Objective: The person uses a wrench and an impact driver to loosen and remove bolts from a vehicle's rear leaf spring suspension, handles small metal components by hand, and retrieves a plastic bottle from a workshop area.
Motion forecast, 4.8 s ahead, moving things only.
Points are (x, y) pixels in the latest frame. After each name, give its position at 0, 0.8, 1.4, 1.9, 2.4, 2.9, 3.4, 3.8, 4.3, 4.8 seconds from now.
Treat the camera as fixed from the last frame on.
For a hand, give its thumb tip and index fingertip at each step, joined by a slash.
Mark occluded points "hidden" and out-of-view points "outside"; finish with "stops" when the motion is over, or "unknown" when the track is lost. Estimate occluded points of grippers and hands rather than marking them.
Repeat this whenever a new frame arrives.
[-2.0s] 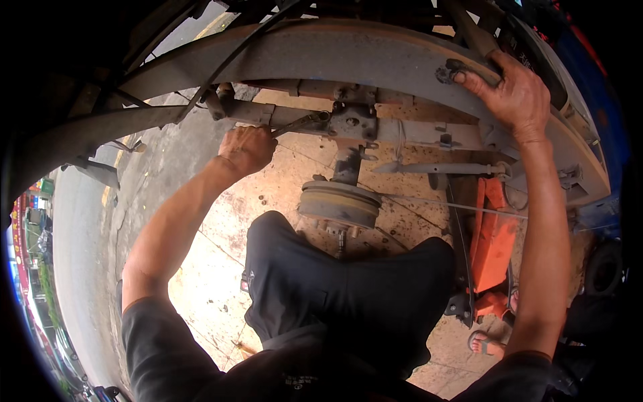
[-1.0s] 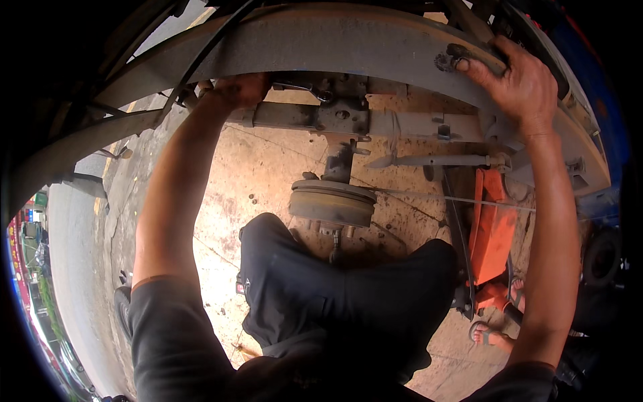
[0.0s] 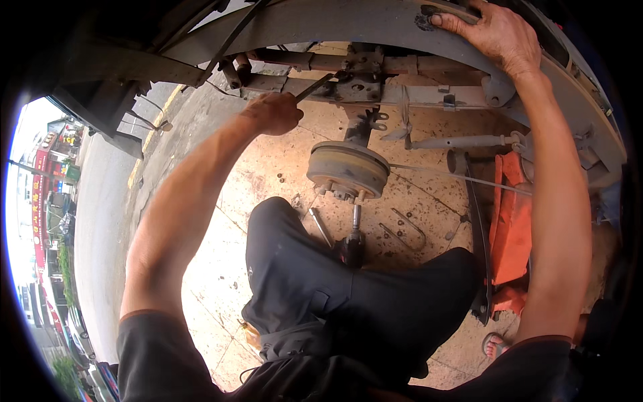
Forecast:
silver double-ended ring wrench: (300, 96) (362, 107) (369, 86) (318, 120) (305, 72) (309, 69) (304, 68) (314, 83) (302, 104) (351, 111)
left hand: (296, 114)/(281, 118) (373, 111)/(378, 117) (387, 88)/(391, 93) (313, 134)/(312, 137) (294, 70)/(291, 72) (289, 55)/(297, 45) (293, 68)/(292, 67) (308, 101)/(299, 103) (294, 111)/(299, 117) (362, 119)/(368, 122)
right hand: (438, 22)/(475, 9) (452, 38)/(484, 16) (439, 30)/(471, 13) (447, 34)/(478, 21) (453, 33)/(486, 18) (454, 36)/(484, 16) (448, 31)/(486, 12) (445, 19)/(481, 6) (460, 36)/(492, 13) (473, 44)/(495, 23)

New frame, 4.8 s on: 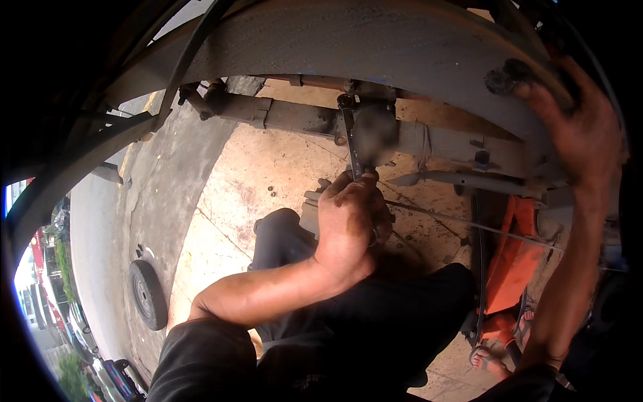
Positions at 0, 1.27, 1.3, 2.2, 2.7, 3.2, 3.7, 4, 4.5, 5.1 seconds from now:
silver double-ended ring wrench: (355, 161) (299, 163) (294, 162) (295, 71) (300, 72) (273, 81) (364, 158) (416, 103) (361, 158) (278, 134)
left hand: (368, 174)/(376, 176) (297, 177)/(296, 183) (291, 179)/(288, 184) (276, 61)/(277, 49) (279, 66)/(279, 57) (258, 82)/(255, 83) (385, 174)/(387, 189) (464, 110)/(472, 113) (395, 197)/(395, 188) (270, 147)/(261, 150)
right hand: (529, 89)/(556, 62) (514, 79)/(551, 57) (512, 79)/(550, 57) (518, 79)/(553, 53) (521, 82)/(557, 55) (495, 64)/(541, 34) (509, 74)/(547, 45) (507, 78)/(541, 53) (511, 81)/(548, 58) (513, 81)/(551, 62)

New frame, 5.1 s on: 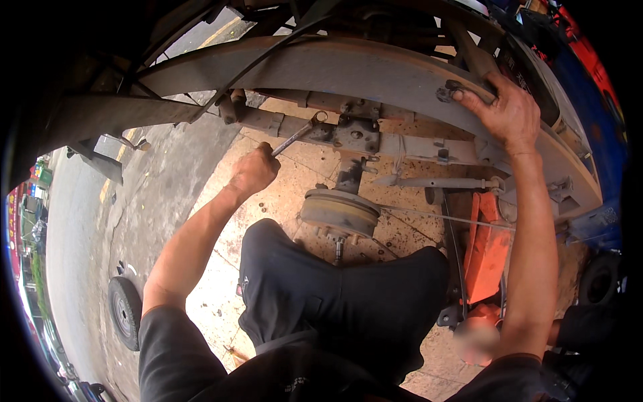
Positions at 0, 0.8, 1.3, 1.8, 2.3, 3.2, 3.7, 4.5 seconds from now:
silver double-ended ring wrench: (281, 148) (293, 99) (297, 143) (391, 125) (390, 126) (298, 114) (292, 109) (389, 130)
left hand: (274, 158)/(265, 161) (290, 77)/(295, 68) (293, 156)/(286, 155) (422, 118)/(429, 117) (412, 112)/(411, 109) (302, 114)/(293, 115) (293, 107)/(305, 100) (379, 115)/(391, 115)

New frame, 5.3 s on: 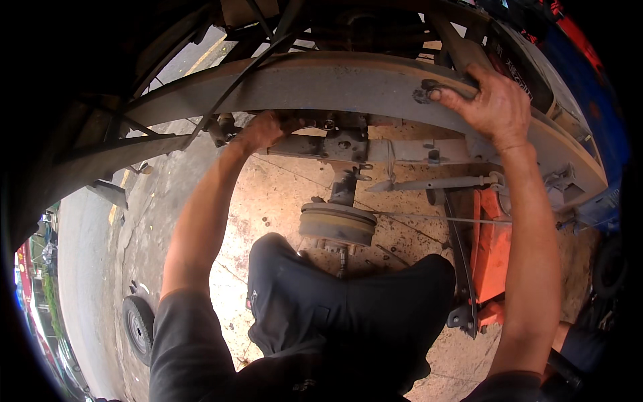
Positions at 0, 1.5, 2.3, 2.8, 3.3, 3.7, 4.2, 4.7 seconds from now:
silver double-ended ring wrench: (284, 125) (363, 160) (288, 117) (310, 167) (363, 156) (357, 146) (285, 120) (286, 117)
left hand: (296, 124)/(301, 122) (353, 128)/(364, 137) (310, 98)/(310, 103) (327, 155)/(326, 159) (356, 137)/(362, 141) (343, 123)/(352, 126) (306, 115)/(303, 122) (300, 90)/(309, 97)

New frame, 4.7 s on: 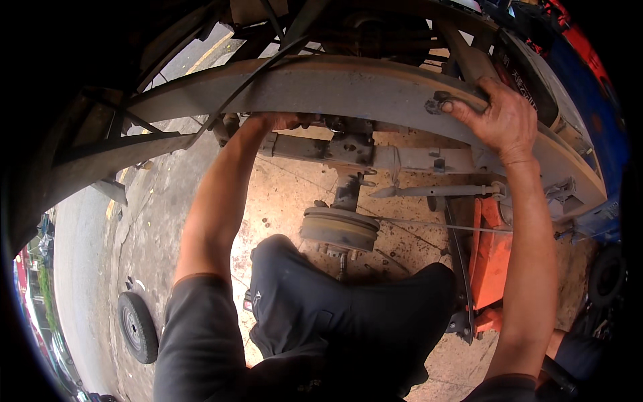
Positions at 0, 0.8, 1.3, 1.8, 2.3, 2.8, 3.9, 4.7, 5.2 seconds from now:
silver double-ended ring wrench: (293, 119) (295, 116) (294, 126) (384, 146) (380, 127) (377, 123) (397, 99) (379, 128) (358, 162)
left hand: (309, 93)/(317, 100) (318, 110)/(317, 105) (314, 126)/(308, 121) (392, 134)/(398, 129) (384, 95)/(390, 90) (390, 94)/(408, 94) (263, 141)/(271, 141) (259, 141)/(266, 139) (276, 142)/(281, 145)
right hand: (442, 111)/(479, 84) (444, 109)/(480, 84) (443, 109)/(479, 83) (440, 108)/(476, 83) (443, 111)/(477, 82) (466, 108)/(495, 76) (402, 81)/(407, 65) (252, 106)/(256, 90) (378, 189)/(385, 175)

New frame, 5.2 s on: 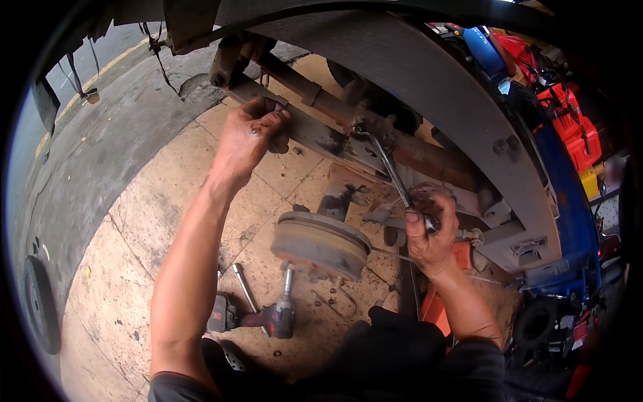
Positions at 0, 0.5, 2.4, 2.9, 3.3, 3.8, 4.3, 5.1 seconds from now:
silver double-ended ring wrench: (392, 171) (405, 140) (358, 178) (303, 153) (196, 279) (205, 228) (185, 244) (164, 303)
left hand: (287, 109)/(286, 117) (337, 122)/(340, 105) (365, 187)/(364, 187) (299, 178)/(295, 170) (197, 286)/(201, 283) (202, 248)/(211, 234) (188, 242)/(196, 259) (174, 302)/(180, 304)
right hand: (409, 208)/(421, 195) (448, 144)/(434, 139) (374, 265)/(384, 225) (358, 122)/(373, 121) (348, 118)/(367, 121) (360, 128)/(362, 115) (354, 123)/(366, 115) (242, 292)/(240, 281)

